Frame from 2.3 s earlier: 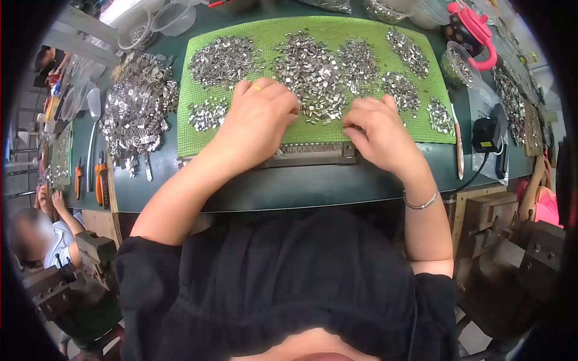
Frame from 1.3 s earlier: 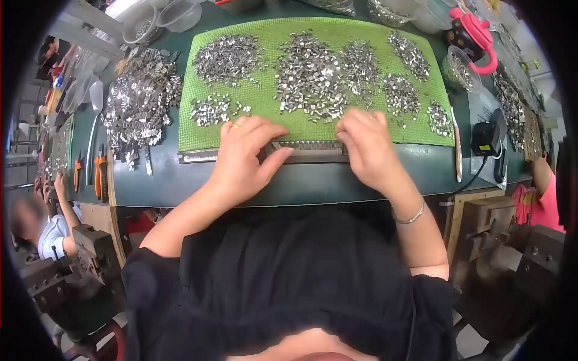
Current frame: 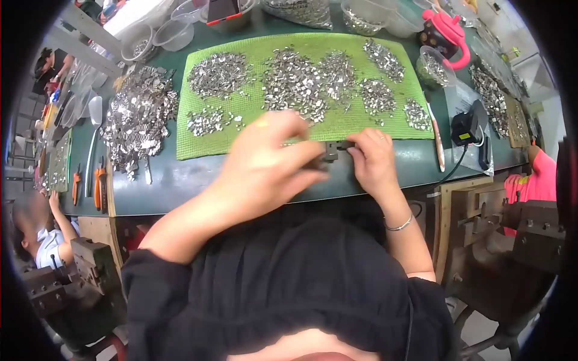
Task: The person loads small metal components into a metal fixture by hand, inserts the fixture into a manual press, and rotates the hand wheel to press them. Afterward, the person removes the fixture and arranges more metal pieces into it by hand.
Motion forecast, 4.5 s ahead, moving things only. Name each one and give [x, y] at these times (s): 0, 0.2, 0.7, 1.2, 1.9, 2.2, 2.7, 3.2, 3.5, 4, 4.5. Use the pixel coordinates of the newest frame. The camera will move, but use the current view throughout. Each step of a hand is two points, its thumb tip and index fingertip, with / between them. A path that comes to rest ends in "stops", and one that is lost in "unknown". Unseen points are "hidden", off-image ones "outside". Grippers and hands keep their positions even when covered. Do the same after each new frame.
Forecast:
hinged metal fixture: [303, 155] [306, 153] [291, 167] [305, 157] stops
left hand: [316, 175]/[317, 153] [314, 155]/[310, 140] [309, 173]/[318, 148] [330, 107]/[329, 102] [317, 152]/[317, 148] [316, 152]/[316, 149] [316, 156]/[318, 151] [337, 107]/[336, 103] [330, 100]/[327, 97] [304, 143]/[303, 139] [309, 152]/[310, 147]
right hand: [351, 149]/[350, 140] [350, 151]/[351, 144] [348, 109]/[350, 105] [351, 110]/[350, 108] [349, 116]/[345, 114] [350, 117]/[347, 115] [354, 125]/[347, 125] [355, 129]/[358, 130] [337, 142]/[339, 142] [326, 155]/[331, 154] [329, 169]/[325, 153]

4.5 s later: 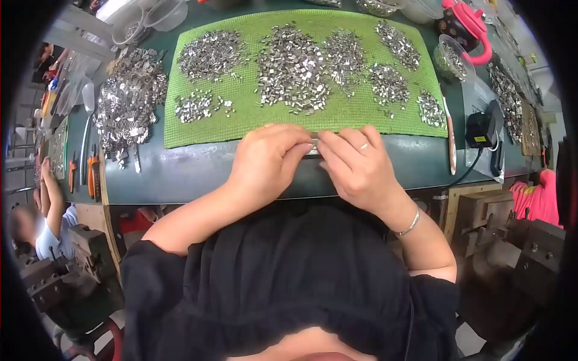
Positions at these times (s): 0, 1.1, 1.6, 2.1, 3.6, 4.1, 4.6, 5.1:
left hand: [305, 146]/[306, 140] [306, 148]/[305, 143] [305, 148]/[306, 144] [308, 147]/[308, 144] [260, 122]/[258, 121] [267, 149]/[266, 146] [244, 102]/[241, 77] [199, 47]/[197, 40]
right hand: [328, 166]/[324, 148] [404, 54]/[405, 53] [406, 51]/[406, 50] [356, 134]/[361, 129] [331, 147]/[331, 145] stops

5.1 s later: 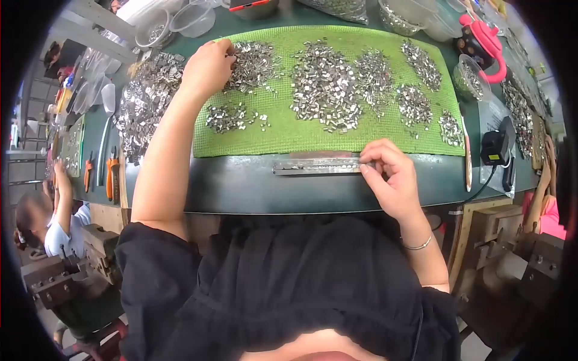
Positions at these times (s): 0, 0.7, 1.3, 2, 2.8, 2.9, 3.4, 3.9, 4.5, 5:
left hand: [231, 57]/[228, 49] [294, 126]/[297, 120] [274, 117]/[278, 109] [278, 101]/[279, 93] [311, 168]/[310, 163] [311, 168]/[310, 163] [285, 136]/[283, 130] [266, 123]/[267, 118] [269, 147]/[271, 142] [314, 168]/[315, 164]
right hand: [362, 168]/[362, 163] [376, 148]/[377, 141] [295, 149]/[300, 147] [322, 136]/[326, 138] [334, 145]/[337, 145] [344, 157]/[344, 155] [341, 171]/[345, 170] [306, 120]/[310, 115] [320, 136]/[326, 139] [319, 132]/[325, 137]

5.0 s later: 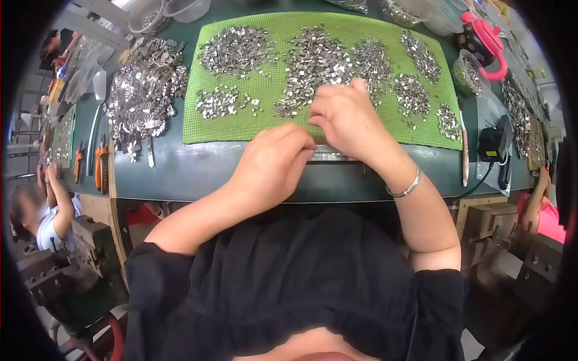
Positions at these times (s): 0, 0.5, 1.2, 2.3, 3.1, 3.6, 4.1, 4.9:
left hand: [307, 155]/[309, 150] [287, 130]/[289, 122] [273, 113]/[269, 108] [309, 151]/[310, 145] [314, 159]/[320, 150] [312, 151]/[312, 145] [310, 158]/[315, 150] [312, 164]/[314, 144]
right hand: [314, 118]/[320, 123] [331, 150]/[334, 148] [319, 129]/[318, 118] [317, 127]/[314, 126] [317, 124]/[313, 127] [312, 125]/[319, 128] [334, 143]/[336, 140] [329, 149]/[333, 148]

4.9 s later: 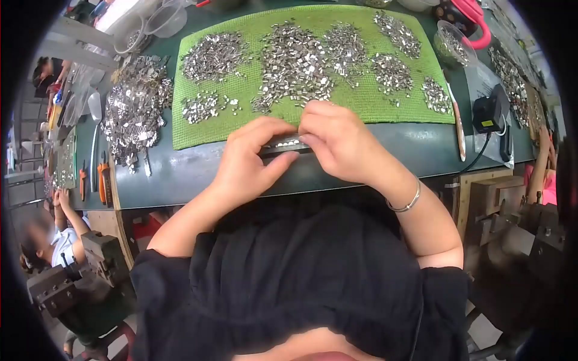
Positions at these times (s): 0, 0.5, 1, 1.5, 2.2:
hinged metal fixture: [298, 144] [295, 142] [298, 146] [304, 144] [491, 222]
left hand: [291, 153]/[290, 133] [270, 157]/[270, 145] [257, 161]/[272, 142] [256, 163]/[249, 144] [503, 204]/[512, 194]
right hand: [306, 136]/[309, 134] [316, 154]/[306, 139] [320, 172]/[296, 138] [348, 166]/[344, 126] [481, 259]/[491, 257]

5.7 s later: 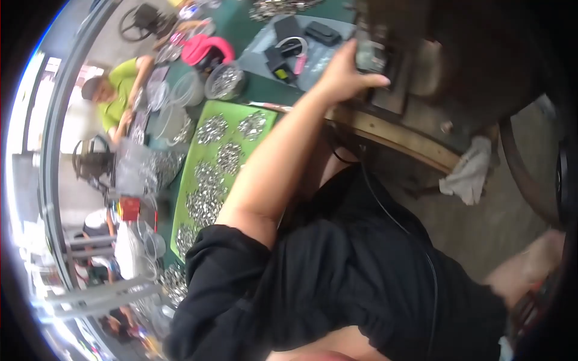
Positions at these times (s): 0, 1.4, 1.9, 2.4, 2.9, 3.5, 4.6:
hinged metal fixture: [370, 54] [244, 238] [242, 230] [239, 245] [241, 241] [233, 259] [233, 259]
press hand wheel: [546, 153] [407, 239] [407, 239] [407, 239] [407, 239] hidden hidden
left hand: [385, 80]/[356, 38] [240, 260]/[225, 260] [235, 246]/[222, 239] [235, 270]/[214, 266] [203, 265]/[199, 268] [228, 264]/[207, 255] [211, 268]/[209, 266]

